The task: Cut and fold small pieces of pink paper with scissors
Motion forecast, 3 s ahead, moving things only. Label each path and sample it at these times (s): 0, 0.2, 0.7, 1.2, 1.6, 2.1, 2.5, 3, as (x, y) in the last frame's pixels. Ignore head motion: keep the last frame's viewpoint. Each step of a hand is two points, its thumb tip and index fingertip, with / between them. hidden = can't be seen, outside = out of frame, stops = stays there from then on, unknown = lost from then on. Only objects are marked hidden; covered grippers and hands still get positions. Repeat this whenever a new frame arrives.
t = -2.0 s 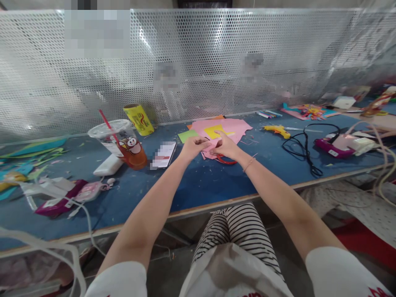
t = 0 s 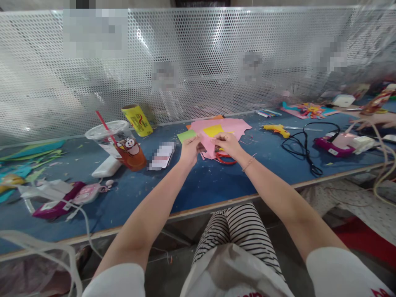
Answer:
left hand: (203, 135)/(205, 140) (199, 133)/(202, 140) (202, 135)/(205, 142) (213, 145)/(212, 144) (217, 151)/(214, 144) (211, 141)/(209, 145) (205, 138)/(204, 147) (199, 135)/(202, 139)

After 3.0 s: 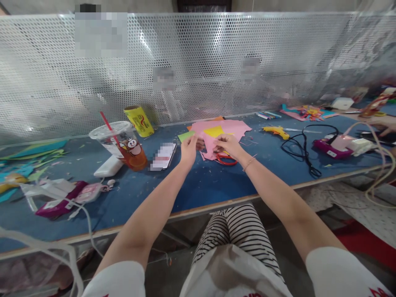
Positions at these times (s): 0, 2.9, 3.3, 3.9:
small folded pink paper: (207, 143) (194, 135) stops
red and yellow scissors: (225, 159) hidden hidden (211, 150)
left hand: (200, 136)/(203, 141) (191, 136)/(191, 138) stops

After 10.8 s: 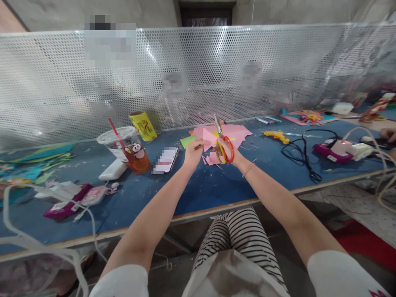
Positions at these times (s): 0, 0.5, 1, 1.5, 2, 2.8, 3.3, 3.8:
small folded pink paper: (209, 139) (209, 143) (211, 144) (204, 141) (186, 134) stops
red and yellow scissors: (222, 142) (226, 139) (229, 136) (228, 136) (216, 148) (213, 152) stops
left hand: (203, 147)/(209, 144) (208, 149)/(207, 144) (206, 142)/(203, 139) (210, 145)/(206, 147) (199, 139)/(193, 137) stops

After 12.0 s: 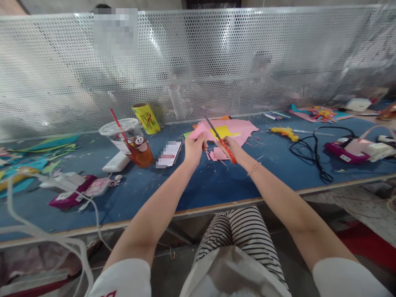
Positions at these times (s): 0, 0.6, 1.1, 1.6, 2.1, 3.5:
small folded pink paper: (201, 131) (205, 136) (215, 141) (218, 140) (217, 142) (209, 135)
red and yellow scissors: (223, 144) (225, 153) stops
left hand: (205, 133)/(206, 144) (209, 141)/(210, 131) (214, 152)/(218, 134) (218, 149)/(217, 136) (214, 146)/(215, 148) (210, 142)/(207, 134)
right hand: (215, 144)/(221, 145) (222, 140)/(221, 146) (220, 143)/(220, 144) (219, 143)/(224, 146) (219, 144)/(230, 145) (224, 155)/(229, 150)

